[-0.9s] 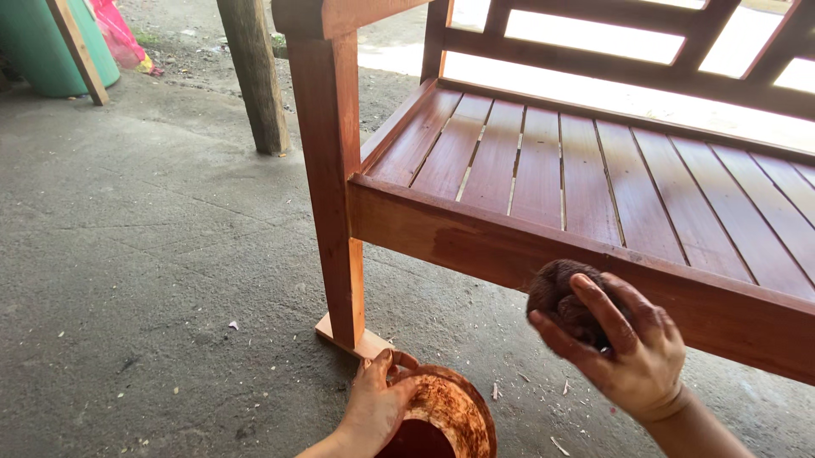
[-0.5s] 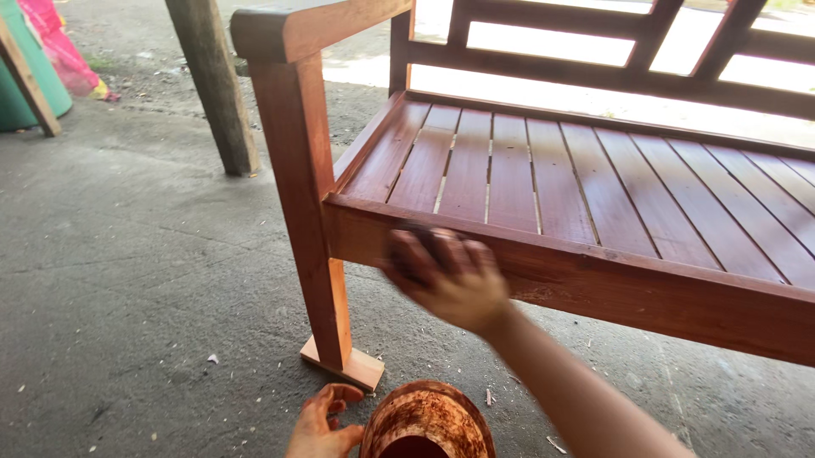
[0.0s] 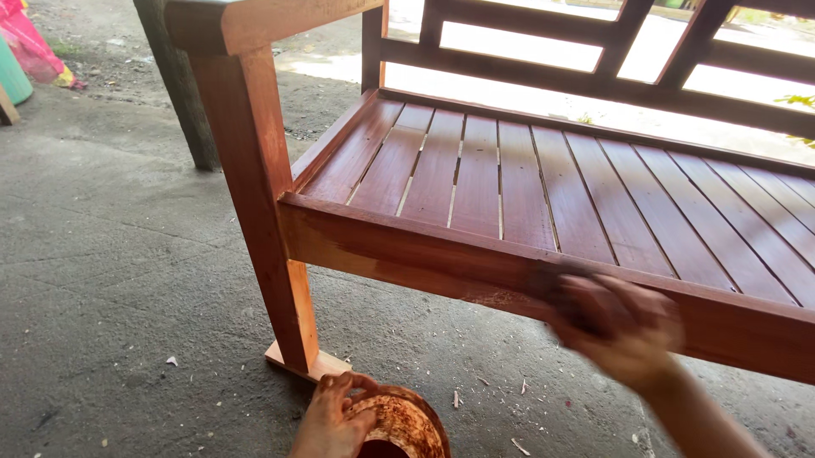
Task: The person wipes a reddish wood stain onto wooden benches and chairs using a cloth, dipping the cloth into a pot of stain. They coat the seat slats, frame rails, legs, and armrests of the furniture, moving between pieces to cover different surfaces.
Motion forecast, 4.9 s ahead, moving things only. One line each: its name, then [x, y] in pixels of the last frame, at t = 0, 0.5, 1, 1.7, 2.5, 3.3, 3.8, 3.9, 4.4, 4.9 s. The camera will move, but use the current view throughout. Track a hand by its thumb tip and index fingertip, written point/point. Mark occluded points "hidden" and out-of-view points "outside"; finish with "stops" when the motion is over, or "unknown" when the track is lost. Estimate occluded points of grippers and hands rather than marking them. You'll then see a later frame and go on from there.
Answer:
dark stain-soaked cloth: [569, 295] [522, 284] [451, 290] [419, 272] [323, 251] [419, 273] [364, 231] [413, 249] [357, 220] [369, 256]
left hand: [365, 416]/[370, 393] [368, 413]/[376, 394] [366, 430]/[369, 410] [378, 427]/[380, 407] [368, 438]/[375, 420] [356, 434]/[362, 413] [392, 395]/[389, 398] [394, 397]/[390, 399] [409, 413]/[403, 410] [396, 417]/[394, 416]
right hand: [566, 339]/[542, 315] [505, 317]/[517, 272] [482, 333]/[440, 325] [420, 315]/[385, 299] [325, 284]/[306, 272] [415, 308]/[397, 292] [384, 266]/[348, 249] [422, 271]/[393, 252] [353, 256]/[327, 241] [361, 291]/[336, 277]

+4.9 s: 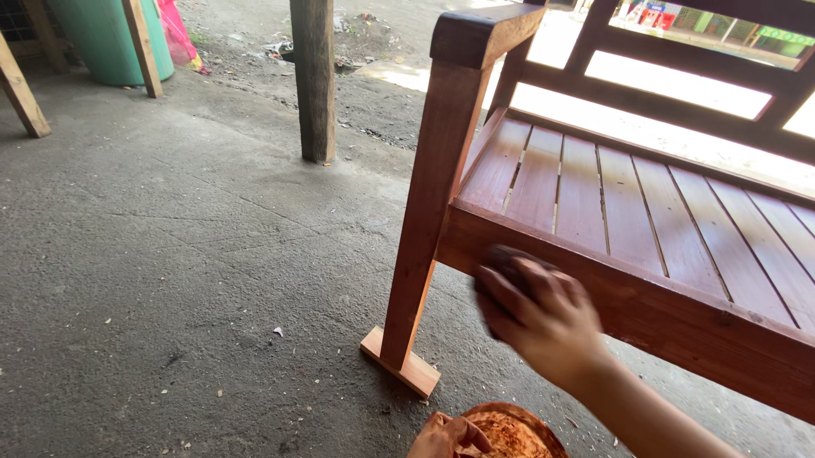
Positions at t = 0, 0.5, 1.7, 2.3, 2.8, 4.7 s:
dark stain-soaked cloth: [507, 280] [458, 296] [549, 308] [690, 369] [475, 235] outside
left hand: [481, 445]/[477, 443] [485, 447]/[481, 445] outside/[495, 453] outside/[501, 448] outside/[520, 457] outside
right hand: [489, 312]/[473, 295] [435, 315]/[425, 298] [545, 352]/[518, 323] [651, 410]/[644, 395] [484, 290]/[461, 290] outside

